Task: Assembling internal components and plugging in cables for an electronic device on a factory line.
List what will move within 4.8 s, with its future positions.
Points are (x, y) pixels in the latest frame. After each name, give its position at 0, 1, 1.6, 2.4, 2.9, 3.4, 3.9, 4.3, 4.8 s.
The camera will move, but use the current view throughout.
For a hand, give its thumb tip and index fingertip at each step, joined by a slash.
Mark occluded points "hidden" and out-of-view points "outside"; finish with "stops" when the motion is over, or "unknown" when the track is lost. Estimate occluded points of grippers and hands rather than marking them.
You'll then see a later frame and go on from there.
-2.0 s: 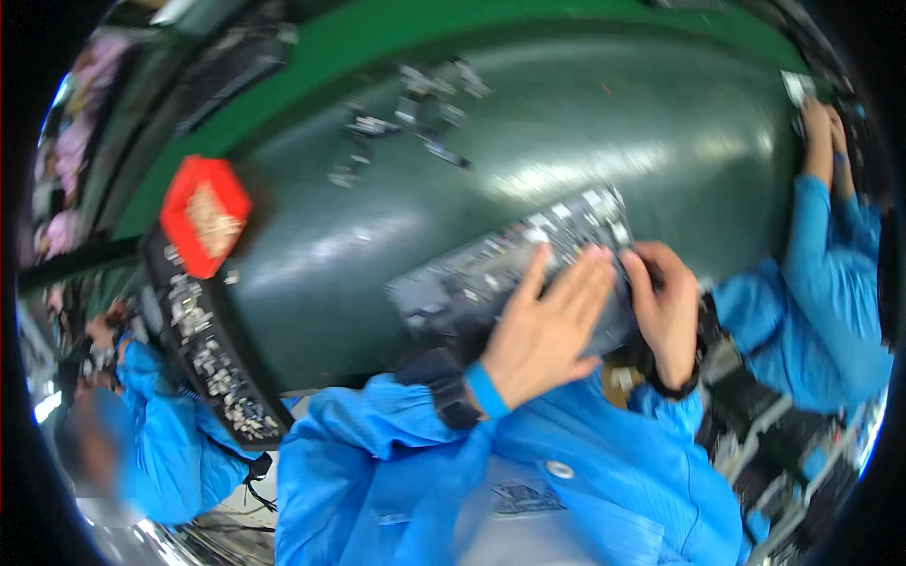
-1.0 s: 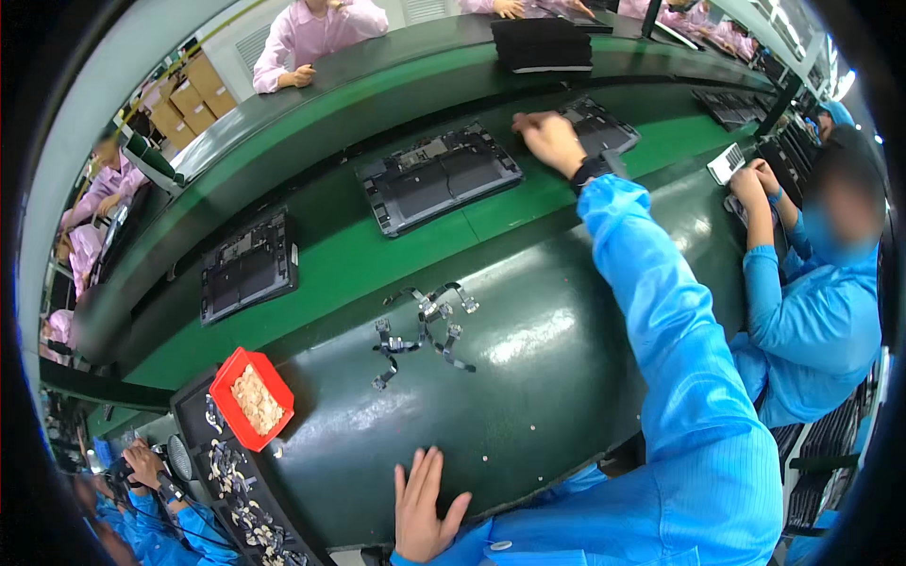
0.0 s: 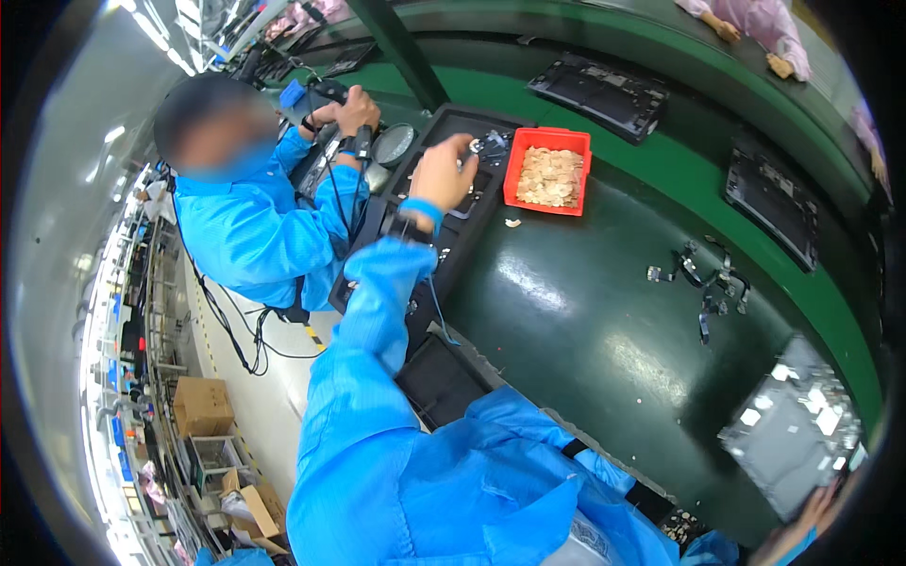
open tablet chassis: (793, 424) (688, 406) stops
black flex cable with small board: hidden (619, 274) (655, 378) (670, 367) (654, 383) (666, 384) (664, 375) (649, 378) (643, 387)
black flex cable with small board: hidden hidden (621, 373) (570, 299) stops
left hand: (476, 159)/(467, 143) (612, 229)/(620, 215) (631, 340)/(641, 332) (612, 338)/(619, 320) (645, 377)/(656, 356) (649, 381)/(667, 361) (595, 268)/(591, 258) (626, 375)/(648, 362) (630, 384)/(641, 379)
right hand: (820, 496)/(831, 476) (654, 401)/(657, 389) (678, 390)/(652, 377) (642, 410)/(663, 380) (650, 401)/(657, 380) (663, 400)/(665, 380) (664, 391)/(660, 373) (641, 393)/(640, 373) (643, 405)/(642, 384)

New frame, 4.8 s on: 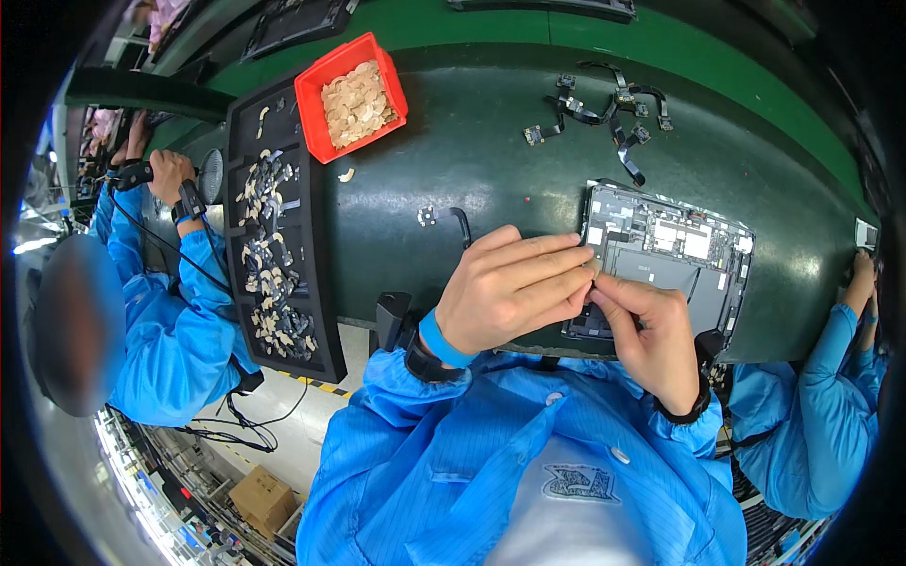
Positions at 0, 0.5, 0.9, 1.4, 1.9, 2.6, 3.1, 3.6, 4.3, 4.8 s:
black flex cable with small board: (593, 277) (627, 237) (608, 248) (742, 290) (729, 269) (721, 275) stops
left hand: (576, 280)/(585, 272) (340, 126)/(327, 115) (595, 265)/(595, 261) (672, 296)/(697, 282) (681, 256)/(713, 255) stops
right hand: (604, 296)/(591, 272) (637, 273)/(630, 246) (632, 292)/(643, 247) (742, 291)/(744, 275) (728, 271)/(726, 269) (720, 268)/(717, 268) (720, 268)/(716, 268) (719, 268)/(716, 267) (717, 266)/(714, 267) (728, 270)/(723, 263)

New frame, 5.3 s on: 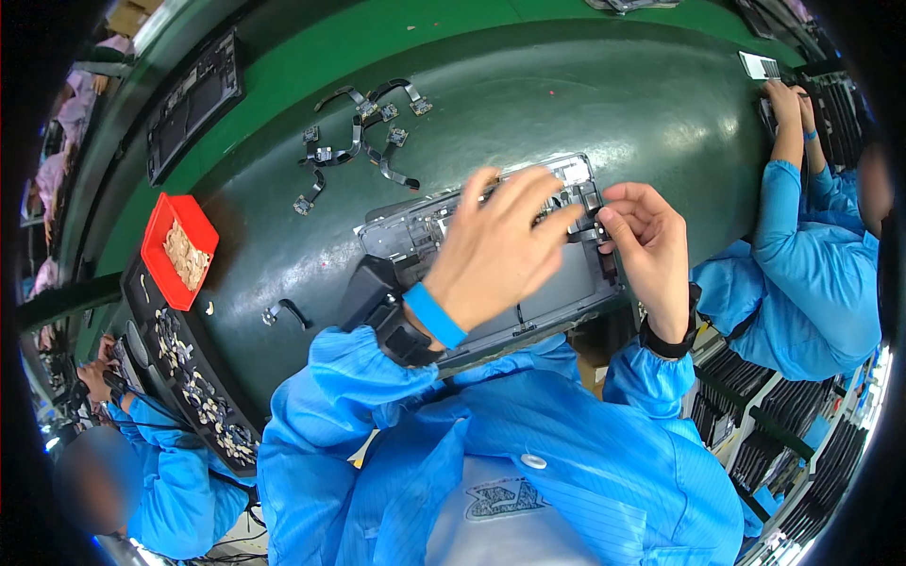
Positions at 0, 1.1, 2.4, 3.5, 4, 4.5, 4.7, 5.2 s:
open tablet chassis: (488, 258) (488, 258) (488, 243) outside (243, 77) stops
open tablet chassis: hidden hidden outside outside outside (688, 115) (582, 250) (484, 276)
black flex cable with small board: (286, 306) (286, 306) (286, 306) (286, 306) (286, 306) (285, 298) (290, 283) (474, 282)
left hand: (551, 235)/(578, 213) (579, 253)/(593, 237) (563, 311)/(580, 240) (406, 355)/(362, 310) (390, 334)/(376, 307) (279, 312)/(265, 297) (284, 311)/(279, 292) (455, 320)/(444, 302)
right hand: (605, 212)/(605, 194) (642, 186)/(636, 175) (602, 224)/(609, 217) outside outside (787, 153)/(780, 130) (669, 243)/(672, 218) (478, 295)/(464, 253)

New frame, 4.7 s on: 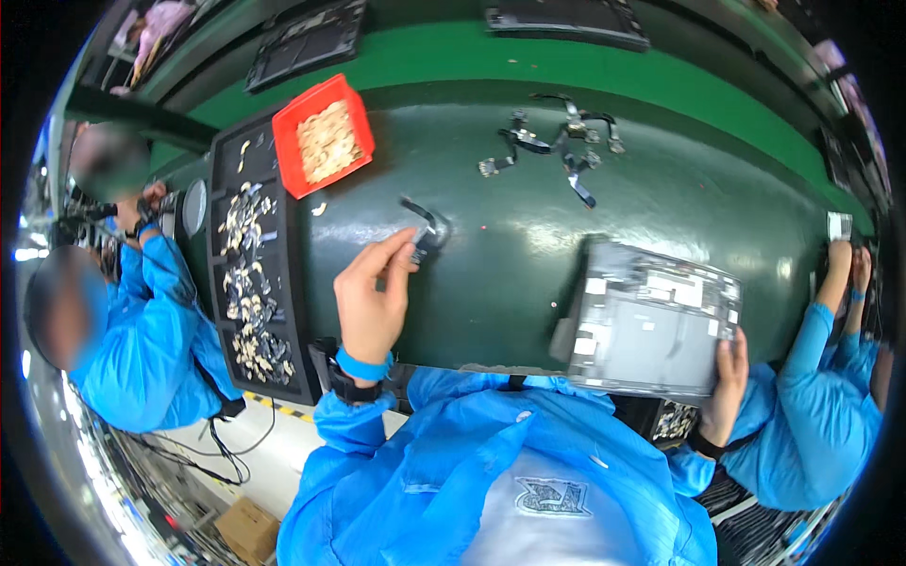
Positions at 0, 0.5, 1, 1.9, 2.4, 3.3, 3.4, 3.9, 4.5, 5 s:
open tablet chassis: (655, 318) (616, 301) (616, 301) (616, 301) (612, 328) (605, 331) stops
black flex cable with small board: (430, 229) (617, 301) (589, 307) (604, 390) (684, 338) (675, 307) (675, 309) (682, 310) (674, 310) (673, 312)
left hand: (408, 252)/(411, 232) (585, 326)/(583, 308) (580, 310)/(587, 278) (590, 392)/(619, 342) (564, 333)/(580, 285) (644, 317)/(662, 302) (661, 314)/(665, 300) (635, 318)/(667, 306) (629, 319)/(654, 307) (629, 317)/(654, 307)
right hand: (727, 338)/(733, 320) (615, 313)/(617, 276) (595, 314)/(593, 299) (604, 408)/(600, 392) (679, 351)/(683, 339) (678, 313)/(678, 306) (672, 317)/(674, 308) (684, 312)/(690, 304) (674, 309)/(678, 303) (671, 308)/(675, 303)

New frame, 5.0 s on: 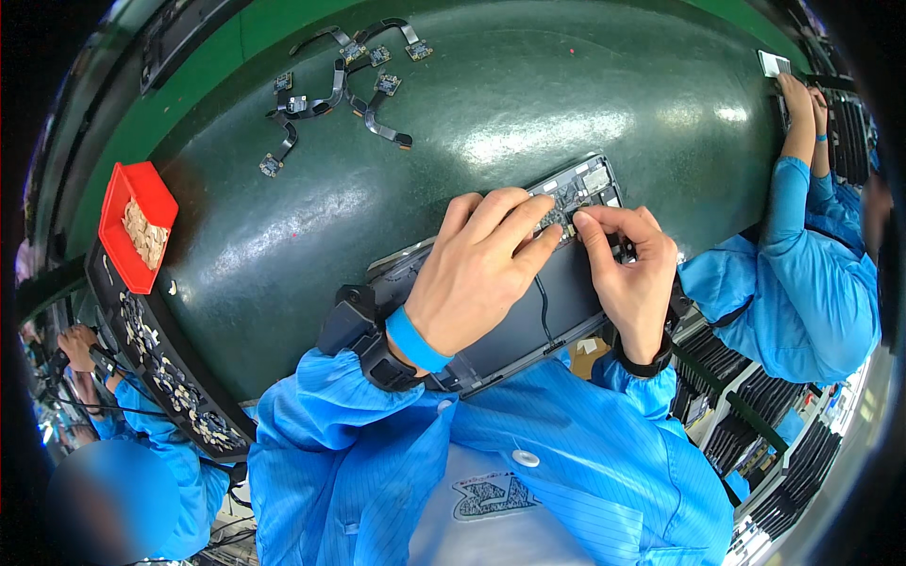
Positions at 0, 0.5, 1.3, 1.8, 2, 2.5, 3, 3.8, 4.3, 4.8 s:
black flex cable with small board: (583, 229) (582, 229) (581, 231) (609, 249) (628, 249) (622, 255) (622, 255) (622, 255) hidden hidden
left hand: (524, 254)/(554, 231) (525, 254)/(554, 231) (527, 257)/(558, 223) (565, 260)/(585, 222) (601, 267)/(615, 239) (594, 265)/(607, 248) (596, 266)/(611, 246) (601, 258)/(615, 243) (608, 284)/(612, 233) (583, 338)/(617, 270)
right hand: (583, 221)/(587, 212) (584, 220)/(587, 213) (582, 221)/(584, 214) (632, 210)/(648, 187) (643, 209)/(659, 195) (663, 200)/(667, 187) (661, 200)/(665, 186) unknown

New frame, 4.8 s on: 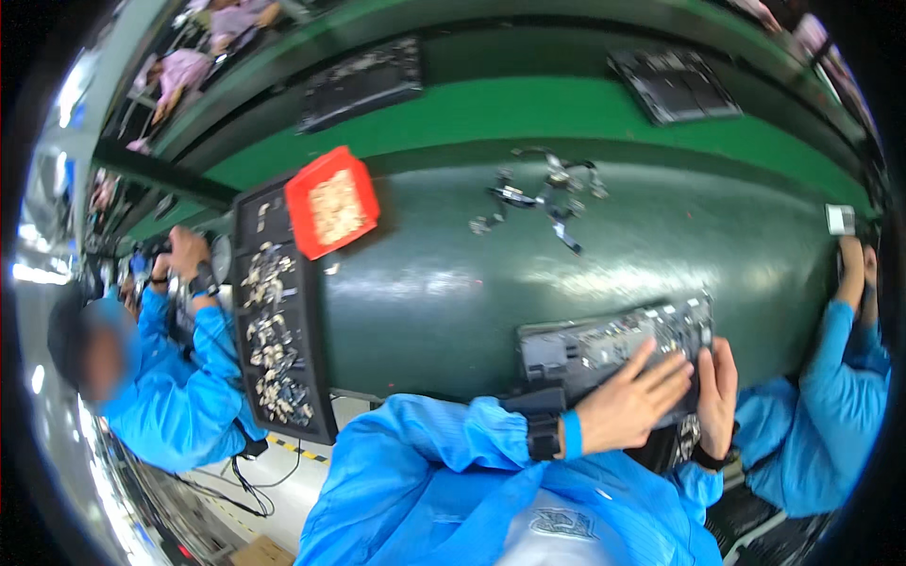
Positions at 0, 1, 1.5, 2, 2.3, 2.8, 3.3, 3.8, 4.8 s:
open tablet chassis: (619, 361) (466, 70) stops
open tablet chassis: (675, 85) (660, 89) (681, 181) (684, 330) (631, 313) stops
black flex cable with small board: hidden hidden (240, 230) hidden hidden hidden (316, 265) (604, 322) (550, 359)
left hand: (643, 433)/(683, 379) (464, 369)/(470, 357) (365, 317)/(358, 305) (289, 195)/(281, 184) (275, 199)/(270, 191) (282, 204)/(275, 198) (284, 256)/(275, 229) (571, 347)/(572, 328) (425, 280)/(425, 272)
right hand: (702, 353)/(698, 347) (689, 68)/(706, 76) unknown

